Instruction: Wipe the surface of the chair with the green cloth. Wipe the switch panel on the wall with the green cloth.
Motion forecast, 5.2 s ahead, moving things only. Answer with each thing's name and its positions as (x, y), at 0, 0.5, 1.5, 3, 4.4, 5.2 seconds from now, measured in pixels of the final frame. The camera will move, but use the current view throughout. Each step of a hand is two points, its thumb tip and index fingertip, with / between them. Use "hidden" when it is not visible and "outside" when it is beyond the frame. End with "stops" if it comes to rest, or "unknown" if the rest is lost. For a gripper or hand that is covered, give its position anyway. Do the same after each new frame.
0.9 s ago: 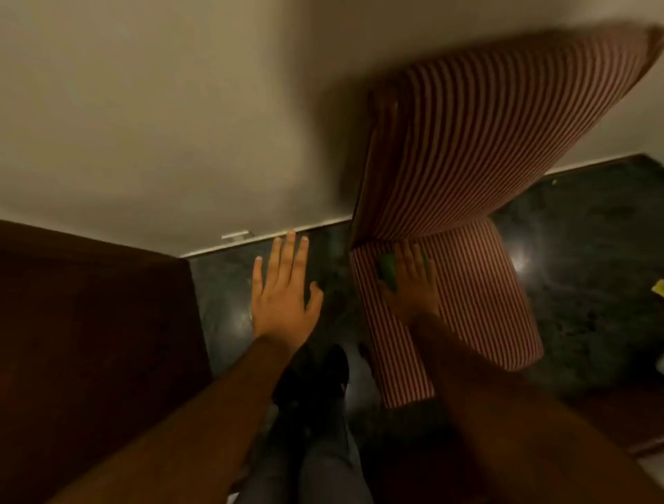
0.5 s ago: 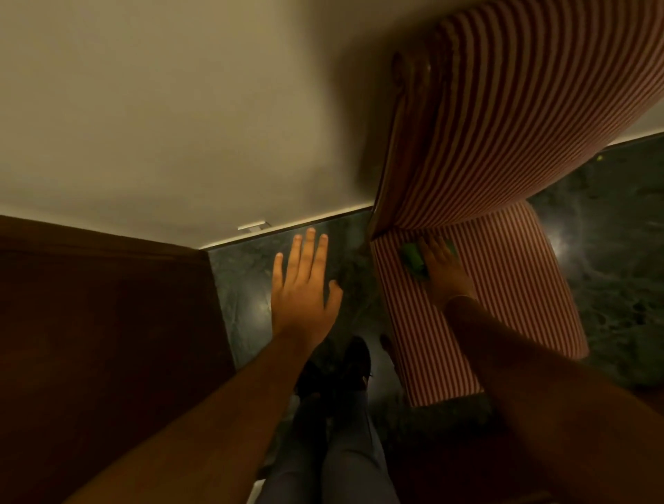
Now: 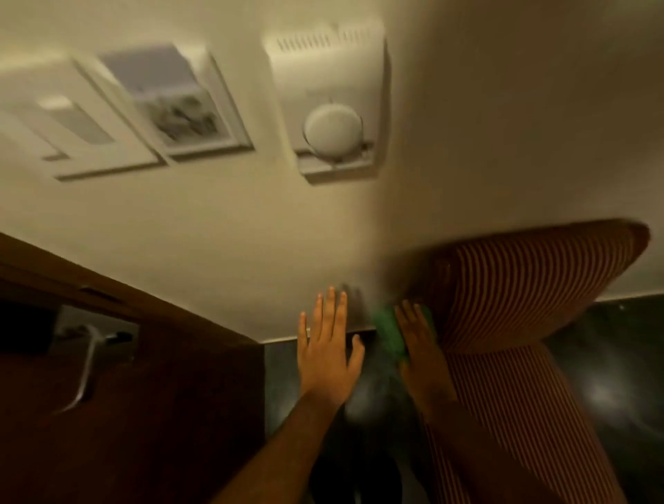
green cloth: (400, 328) (294, 246) (227, 173) (146, 173) (211, 149) (169, 163)
left hand: (355, 335)/(337, 292) (217, 266)/(136, 194) unknown
right hand: (406, 358)/(401, 309) (286, 282)/(293, 212) (239, 193)/(214, 149) (152, 193)/(130, 150) (207, 170)/(210, 116) (166, 183)/(156, 139)

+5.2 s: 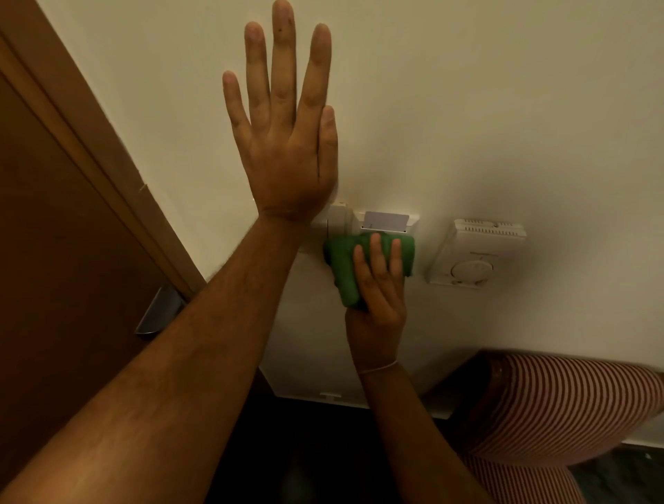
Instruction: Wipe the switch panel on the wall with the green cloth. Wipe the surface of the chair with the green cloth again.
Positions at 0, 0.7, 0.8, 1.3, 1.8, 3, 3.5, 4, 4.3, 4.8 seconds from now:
green cloth: (367, 263) (355, 258) (353, 272) (350, 254) (378, 269) (374, 261) (360, 277) (387, 330) (448, 411) (498, 501)
left hand: (306, 101)/(288, 35) (311, 103)/(292, 50) (312, 104)/(291, 48) (312, 102)/(293, 44) (313, 100)/(296, 40) (317, 104)/(301, 25) (318, 101)/(296, 18) (318, 106)/(296, 21) (357, 321)/(336, 276) (407, 485)/(400, 446)
right hand: (353, 271)/(363, 247) (343, 266)/(350, 241) (344, 282)/(348, 257) (343, 262)/(346, 237) (367, 273)/(375, 252) (363, 266)/(372, 243) (358, 283)/(353, 260) (392, 345)/(379, 318) (457, 443)/(438, 396) outside/(488, 488)

